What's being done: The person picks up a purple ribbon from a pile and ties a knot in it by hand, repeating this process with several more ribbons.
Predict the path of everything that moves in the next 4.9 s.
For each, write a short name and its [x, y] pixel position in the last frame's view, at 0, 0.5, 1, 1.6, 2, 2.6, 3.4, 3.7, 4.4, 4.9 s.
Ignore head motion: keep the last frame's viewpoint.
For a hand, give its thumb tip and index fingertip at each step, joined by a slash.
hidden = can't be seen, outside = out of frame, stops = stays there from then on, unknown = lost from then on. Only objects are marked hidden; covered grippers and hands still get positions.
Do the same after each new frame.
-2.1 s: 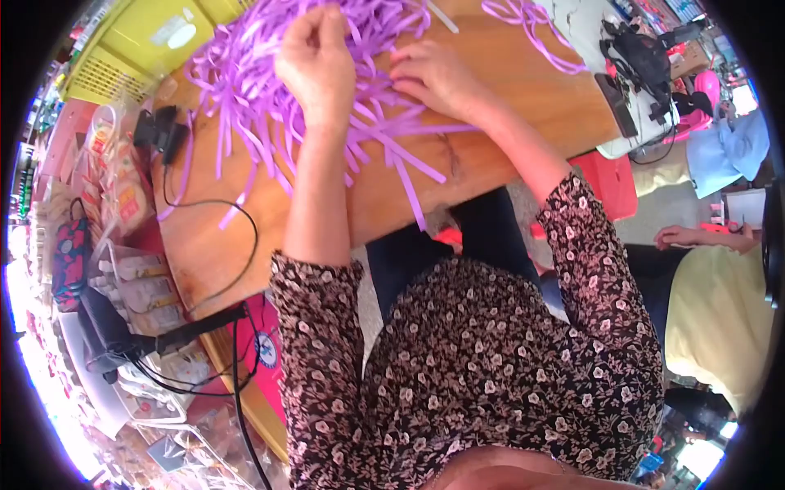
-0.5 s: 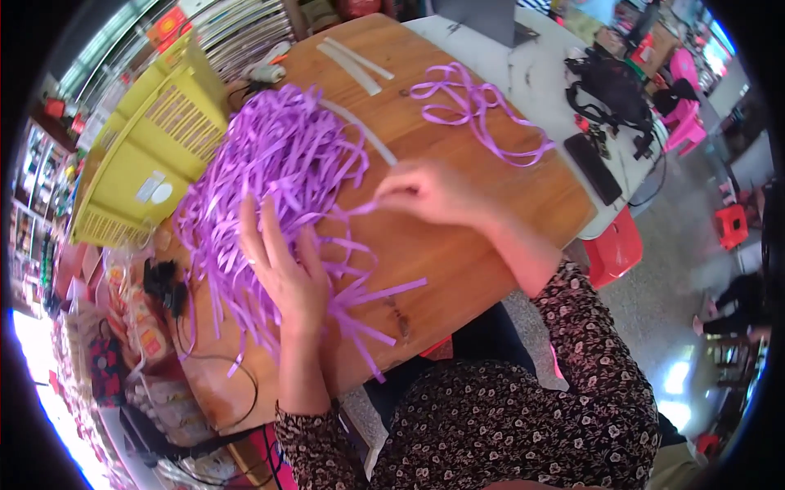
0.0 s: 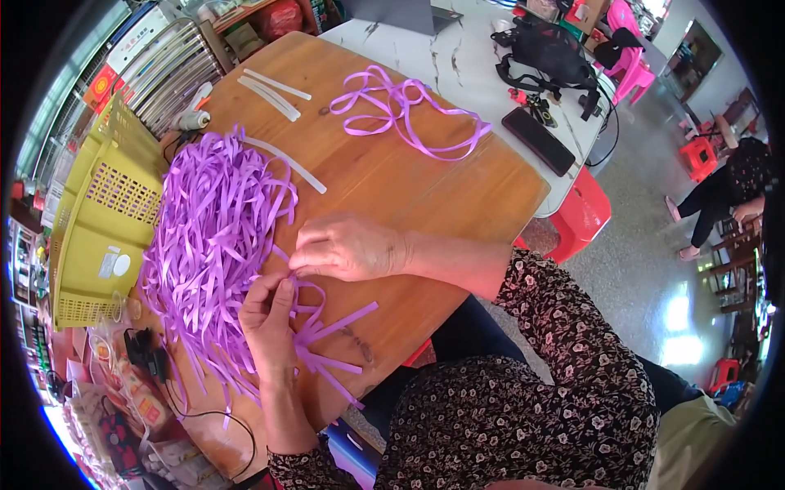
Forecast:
left hand: [286, 283]/[286, 274] [297, 273]/[300, 263] [290, 274]/[297, 273] [282, 277]/[282, 273] [288, 276]/[285, 269] [285, 275]/[289, 273] [300, 284]/[302, 284] [296, 281]/[293, 279] [287, 288]/[288, 280] [278, 289]/[276, 280]
right hand: [307, 277]/[299, 267] [308, 266]/[294, 255] [312, 272]/[293, 265] [310, 279]/[297, 278] [304, 272]/[281, 267] [301, 277]/[284, 259] [315, 278]/[297, 268] [306, 273]/[300, 267] [300, 270]/[298, 270] [292, 277]/[283, 269]

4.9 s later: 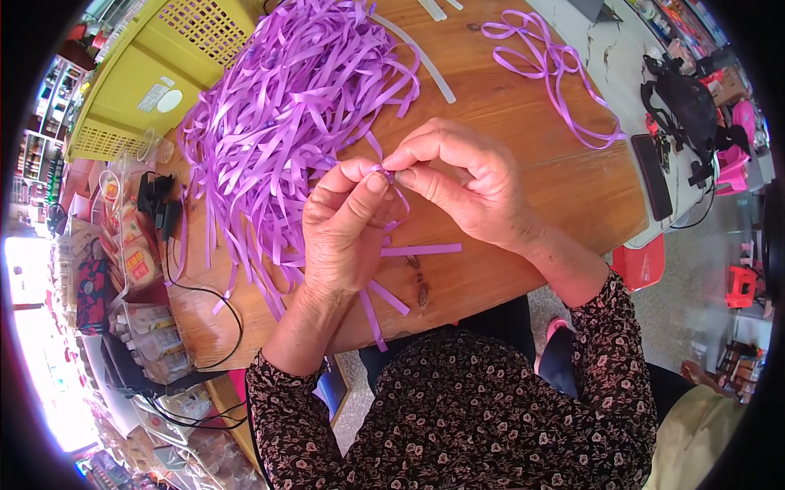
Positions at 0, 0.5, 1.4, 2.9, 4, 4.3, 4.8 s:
purple ribbon with beads: [384, 173] [394, 180] [404, 180] [389, 189] [367, 125] [389, 185] [402, 159]
left hand: [374, 180]/[377, 169] [385, 185]/[389, 174] [392, 190]/[391, 179] [361, 203]/[369, 196] [234, 161]/[226, 139] [373, 184]/[371, 153] [326, 162]/[307, 118]
right hand: [402, 174]/[398, 159] [415, 180]/[413, 177] [420, 175]/[424, 169] [372, 255]/[335, 187] [455, 126]/[452, 116] [405, 197]/[403, 180] [417, 176]/[416, 164]

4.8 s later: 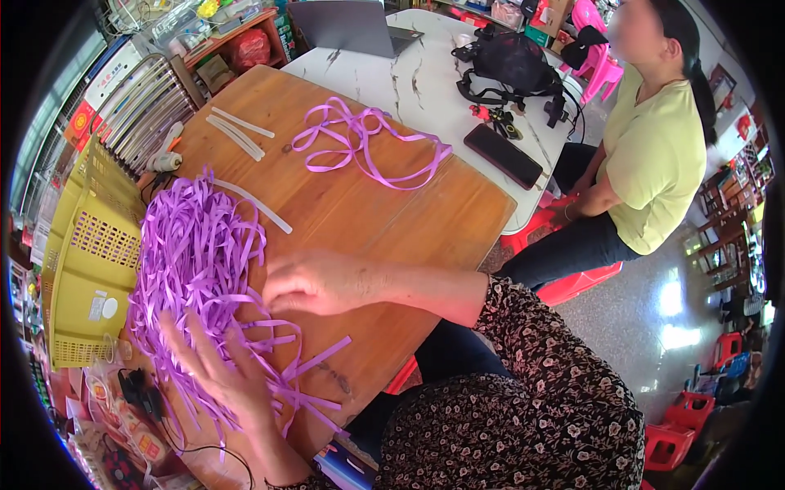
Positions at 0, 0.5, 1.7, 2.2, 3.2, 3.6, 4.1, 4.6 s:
purple ribbon with beads: [261, 306] [269, 324] [275, 321] [258, 314] [267, 320] [271, 340] [273, 325] [271, 324]
left hand: [221, 331]/[194, 308] [263, 333]/[266, 322] [267, 321]/[263, 313] [267, 327]/[260, 316] [265, 326]/[268, 322] [279, 332]/[279, 326] [277, 325]/[275, 322] [270, 332]/[265, 327]
right hand: [278, 312]/[272, 305] [282, 320]/[271, 312] [293, 328]/[272, 328] [278, 320]/[255, 317] [283, 318]/[262, 313] [301, 333]/[269, 331] [287, 328]/[271, 321] [276, 315]/[275, 316]

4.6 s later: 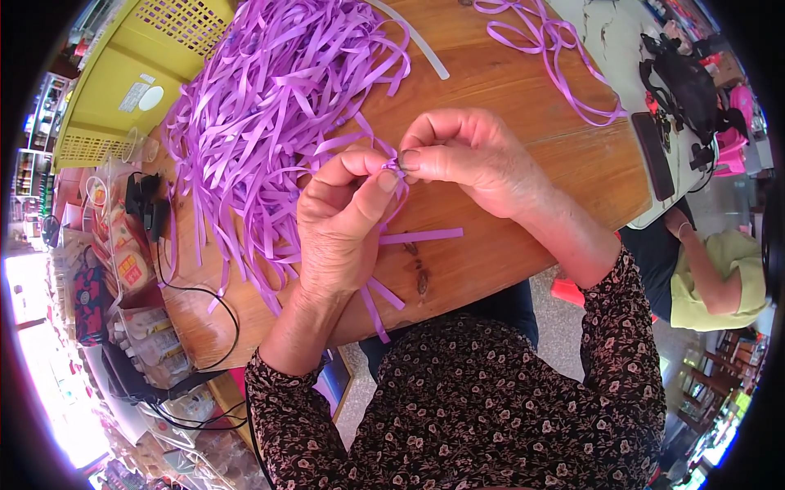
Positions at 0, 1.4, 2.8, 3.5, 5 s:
purple ribbon with beads: [394, 167] [404, 167] [407, 165] [401, 184] [368, 138]
left hand: [389, 177]/[385, 167] [403, 188]/[399, 168] [393, 183]/[404, 175] [395, 187]/[401, 184] [323, 168]/[321, 120]
right hand: [410, 160]/[402, 161] [423, 162]/[424, 154] [424, 147]/[428, 143] [418, 196]/[408, 169] [446, 118]/[453, 45]

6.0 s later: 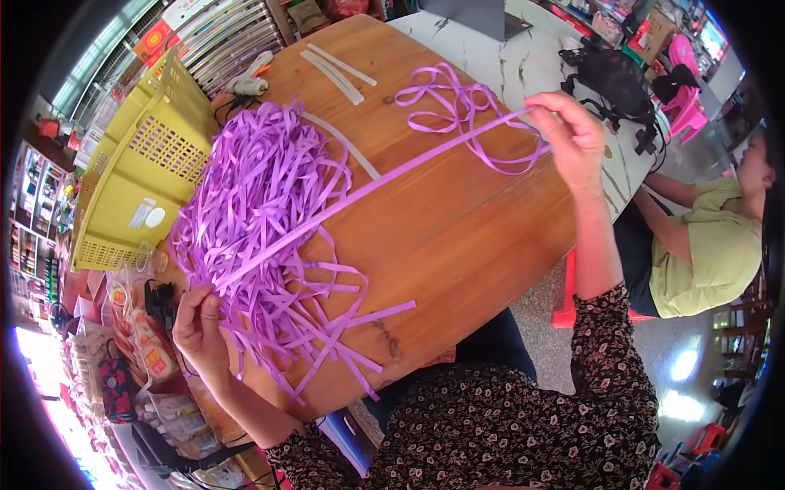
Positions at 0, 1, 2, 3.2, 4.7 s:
purple ribbon with beads: [374, 186] [461, 182] [342, 277] [342, 262] [354, 279]
left hand: [210, 296]/[207, 286] [212, 294]/[209, 284] [355, 285]/[299, 213] [336, 273]/[333, 261] [356, 287]/[347, 282]
right hand: [532, 114]/[526, 101] [653, 111]/[647, 97] [359, 288]/[327, 273] [364, 263]/[354, 249] [366, 277]/[356, 270]

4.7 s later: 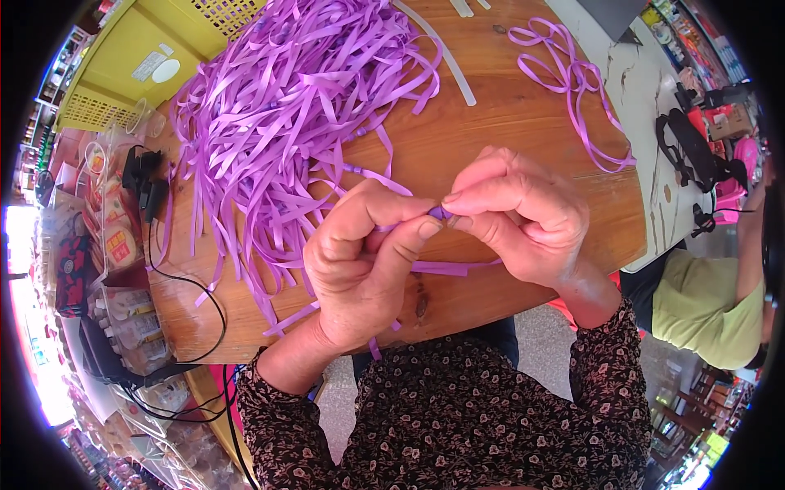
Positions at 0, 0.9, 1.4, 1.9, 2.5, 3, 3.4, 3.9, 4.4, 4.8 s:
purple ribbon with beads: [439, 213] [441, 183] [640, 44] [583, 85] hidden hidden hidden hidden hidden hidden
purple ribbon with beads: [362, 173] [362, 173] [362, 173] [362, 173] [363, 150] [420, 155] [402, 149] [394, 163] [413, 161] [413, 178]
left hand: [429, 223]/[425, 214] [413, 193]/[421, 180] [369, 157]/[372, 137] [255, 136]/[271, 121] [326, 139]/[328, 119] [385, 174]/[381, 153] [358, 157]/[343, 97] [371, 161]/[359, 117] [387, 170]/[394, 166] [412, 184]/[417, 171]
right hand: [453, 216]/[454, 203] [460, 187]/[458, 158] [639, 49]/[642, 30] [415, 137]/[410, 127] [390, 167]/[389, 154] [475, 131]/[453, 123] [453, 179]/[442, 166] [427, 169]/[424, 161] [443, 167]/[433, 148] [440, 177]/[432, 166]

